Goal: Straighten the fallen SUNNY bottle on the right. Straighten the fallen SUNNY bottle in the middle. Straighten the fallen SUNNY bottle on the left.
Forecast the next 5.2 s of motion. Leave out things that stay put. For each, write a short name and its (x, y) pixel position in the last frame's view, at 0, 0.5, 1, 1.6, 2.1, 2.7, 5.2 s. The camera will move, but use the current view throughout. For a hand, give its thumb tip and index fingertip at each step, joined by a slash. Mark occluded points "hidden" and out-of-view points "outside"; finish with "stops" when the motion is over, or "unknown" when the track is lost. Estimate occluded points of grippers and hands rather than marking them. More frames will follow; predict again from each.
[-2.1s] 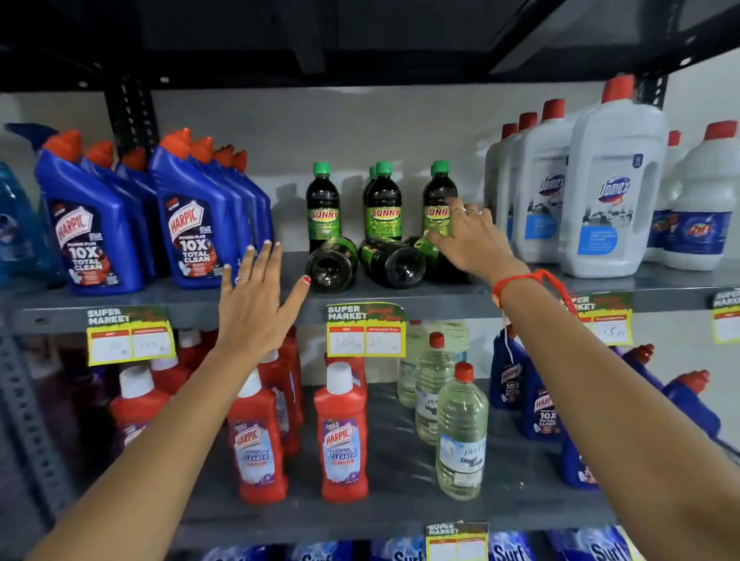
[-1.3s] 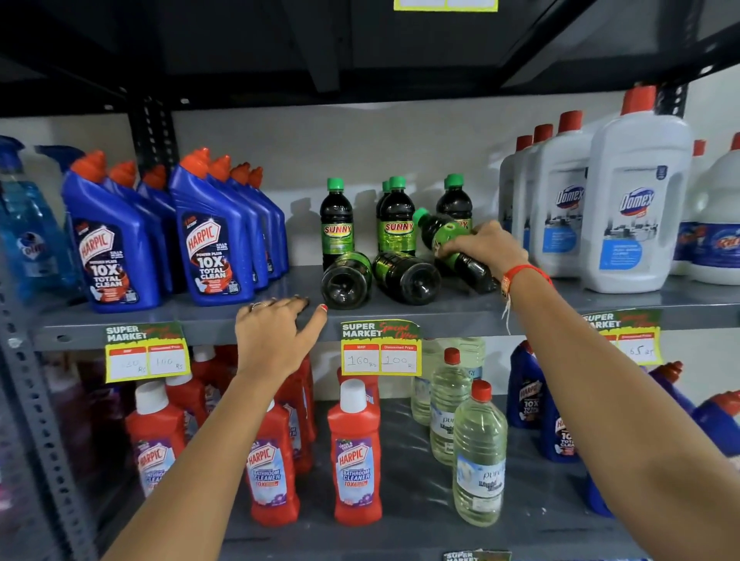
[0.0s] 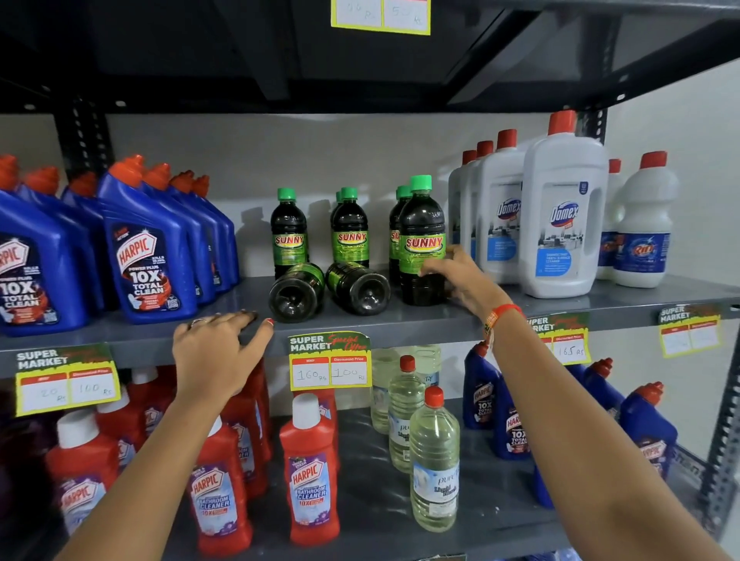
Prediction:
dark SUNNY bottle with green cap: (358, 287) (358, 287) (359, 289) (357, 264) (351, 248) stops
left hand: (268, 324)/(248, 327) (269, 323)/(250, 326) (267, 323)/(251, 325) (268, 322)/(253, 323) (268, 323)/(252, 323) (268, 323)/(253, 325) (250, 329)/(230, 328)
right hand: (415, 274)/(434, 257) (409, 279)/(443, 250) (332, 271)/(361, 238) (330, 248)/(367, 241) (329, 259)/(377, 228) (332, 268)/(383, 232) (269, 275)/(283, 260)

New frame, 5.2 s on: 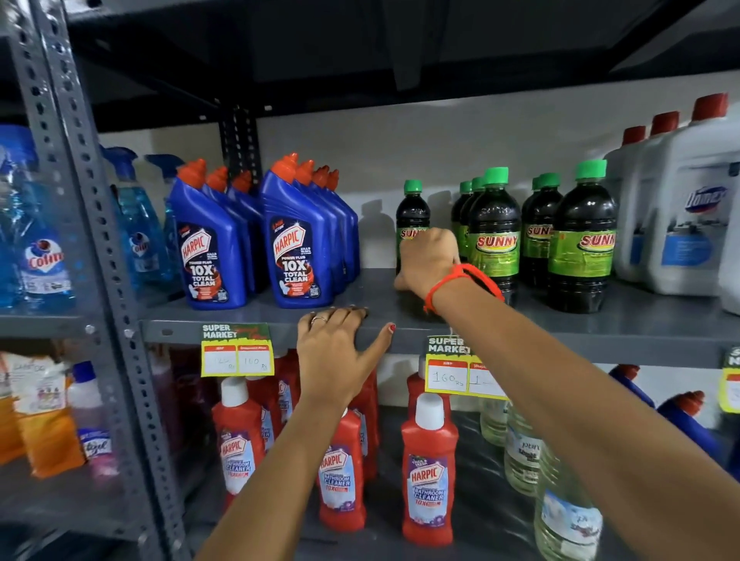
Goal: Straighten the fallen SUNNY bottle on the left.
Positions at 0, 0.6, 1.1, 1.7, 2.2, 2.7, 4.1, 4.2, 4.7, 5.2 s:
dark SUNNY bottle with green cap: (423, 281) (402, 243) (410, 246) (420, 244) stops
left hand: (387, 324)/(364, 320) (387, 322)/(365, 318) (387, 321)/(365, 318) (385, 322)/(365, 318) (386, 322)/(366, 319) (387, 323)/(365, 320) (424, 327)/(396, 324) stops
right hand: (401, 269)/(414, 254) (389, 251)/(422, 209) (394, 263)/(450, 232) (393, 270)/(445, 243) (394, 275)/(434, 248) (428, 261)/(473, 223) (566, 255)/(615, 227) (571, 262)/(637, 235) (542, 280)/(594, 255) (529, 251)/(576, 217)

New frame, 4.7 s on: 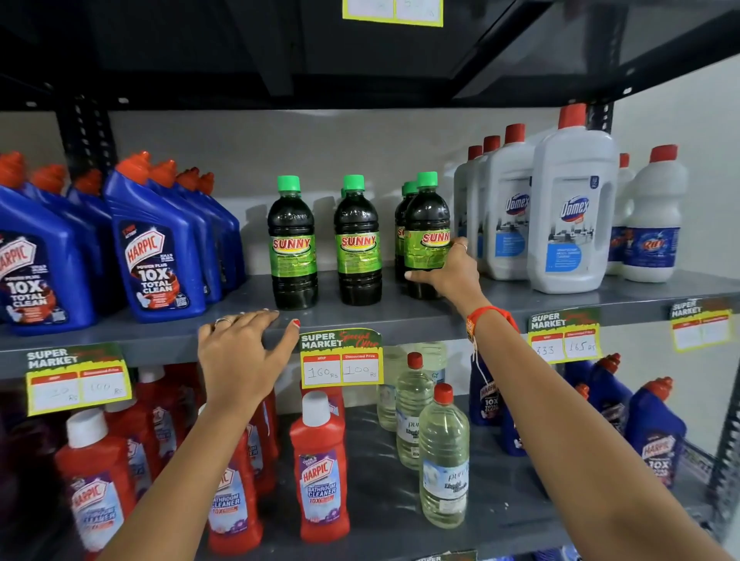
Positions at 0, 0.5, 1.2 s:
right hand: (404, 274)/(444, 251) (388, 248)/(422, 218) (341, 279)/(387, 244)

